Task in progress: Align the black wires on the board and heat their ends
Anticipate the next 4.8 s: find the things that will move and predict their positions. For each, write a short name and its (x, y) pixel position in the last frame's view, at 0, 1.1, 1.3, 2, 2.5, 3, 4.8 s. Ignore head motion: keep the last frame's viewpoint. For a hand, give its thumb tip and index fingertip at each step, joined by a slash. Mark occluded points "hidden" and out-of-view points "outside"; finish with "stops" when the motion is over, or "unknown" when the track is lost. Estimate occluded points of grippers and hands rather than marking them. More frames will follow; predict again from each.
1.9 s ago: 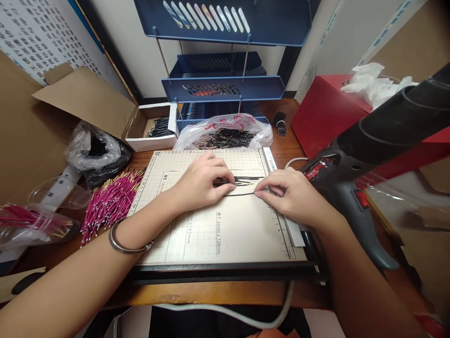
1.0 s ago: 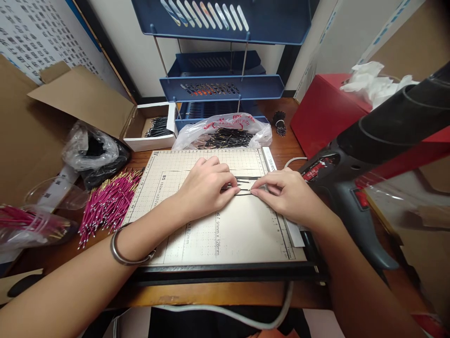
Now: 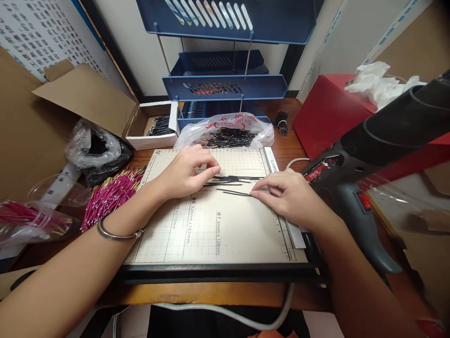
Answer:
black wire: (234, 192) (239, 192) (240, 189) (246, 187) (254, 202) (276, 205) hidden
black wire: hidden (234, 180) (234, 181) (235, 184) (239, 193) (250, 189) (236, 182)
left hand: (219, 167)/(216, 175) (211, 182)/(209, 186) (213, 180)/(210, 185) (216, 176)/(213, 180) (234, 194)/(234, 192) (242, 183)/(238, 187) (234, 132)/(235, 135)
right hand: (253, 191)/(251, 196) (259, 186)/(257, 192) (260, 183)/(259, 188) (266, 174)/(265, 162) (258, 177)/(260, 158) (258, 176)/(260, 162) (263, 166)/(268, 168)

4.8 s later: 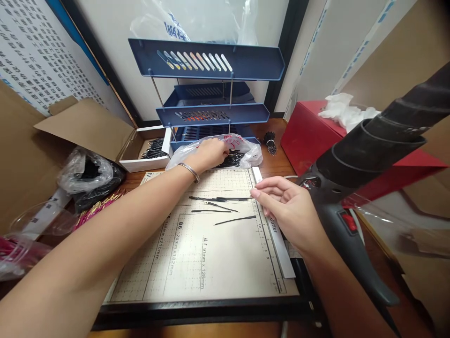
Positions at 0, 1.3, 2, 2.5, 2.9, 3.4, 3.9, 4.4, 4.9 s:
black wire: (222, 207) (221, 208) (224, 203) (229, 182) (221, 180) (228, 195) (226, 199) stops
left hand: (225, 153)/(227, 156) (208, 201)/(208, 202) (210, 196)/(209, 202) (219, 177)/(210, 167) (230, 188)/(234, 189) (231, 202)/(230, 193) (232, 200)/(235, 187) (232, 204)/(236, 192) (239, 207)/(236, 189)

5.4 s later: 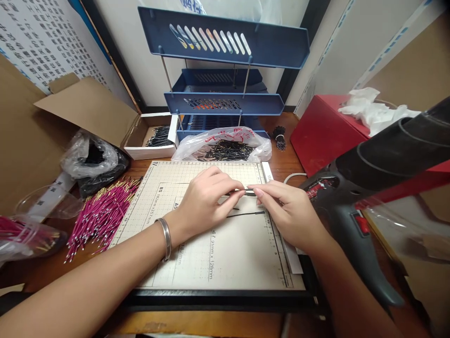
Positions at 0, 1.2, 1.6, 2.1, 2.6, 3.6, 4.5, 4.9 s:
black wire: (247, 191) (248, 211) (250, 212) (248, 211) (249, 211) (248, 214) (252, 219) (252, 219)
black wire: (224, 207) (224, 207) hidden hidden hidden (234, 205) (245, 206) (241, 187)
left hand: (243, 191)/(242, 193) (240, 206)/(240, 206) (239, 217)/(232, 216) (236, 211)/(234, 215) (238, 212)/(232, 214) (226, 202)/(223, 205) (238, 207)/(232, 206) (235, 192)/(230, 172)
right hand: (256, 191)/(247, 199) (263, 204)/(262, 215) (264, 211)/(260, 208) (267, 211)/(261, 218) (262, 208)/(260, 208) (264, 210)/(262, 216) (256, 206)/(254, 210) (262, 194)/(261, 198)

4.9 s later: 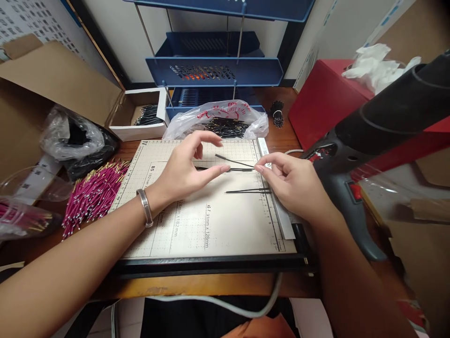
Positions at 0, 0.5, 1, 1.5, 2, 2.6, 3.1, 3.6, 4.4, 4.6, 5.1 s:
black wire: (235, 161) (228, 164) (246, 164) (242, 175) (244, 173) (241, 173) (241, 187) (244, 190) stops
black wire: hidden hidden hidden hidden hidden hidden hidden (213, 170) (236, 182) stops
left hand: (229, 166)/(223, 146) (238, 171)/(240, 171) (234, 172)/(239, 175) (237, 177)/(239, 182) (237, 174)/(236, 182) (228, 173)/(227, 180) (211, 158)/(222, 155) (208, 172)/(206, 169) (230, 185)/(228, 182) (226, 183)/(226, 181) (228, 174)/(225, 177)
right hand: (257, 168)/(255, 173) (247, 172)/(246, 177) (250, 175)/(248, 153) (249, 175)/(246, 179) (252, 172)/(251, 178) (257, 172)/(252, 172) (258, 185)/(252, 190) (259, 173)/(258, 179) (252, 182)/(247, 186) stops

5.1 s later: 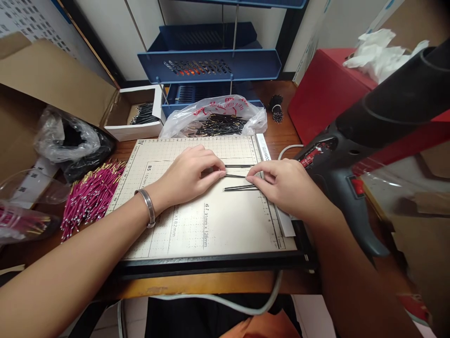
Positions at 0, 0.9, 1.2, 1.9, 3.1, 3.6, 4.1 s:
black wire: (236, 176) (238, 176) (251, 176) (242, 177) (238, 182) stops
black wire: hidden (226, 152) (249, 184) (243, 183) hidden hidden hidden
left hand: (225, 171)/(223, 174) (239, 158)/(231, 161) (243, 177)/(243, 180) (233, 170)/(232, 174) (217, 135)/(219, 139) (221, 143)/(222, 145) (226, 164)/(225, 168)
right hand: (250, 176)/(248, 180) (256, 160)/(253, 165) (267, 151)/(264, 158) (254, 169)/(251, 173) (257, 158)/(256, 154) (260, 166)/(255, 167) (253, 169)/(248, 169)

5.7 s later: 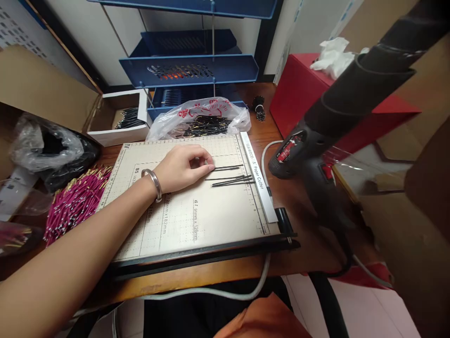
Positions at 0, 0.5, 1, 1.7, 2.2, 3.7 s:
left hand: (214, 167)/(210, 170) (215, 168)/(210, 171) (215, 167)/(208, 170) (212, 166)/(209, 169) (224, 167)/(225, 172) (223, 166)/(223, 170)

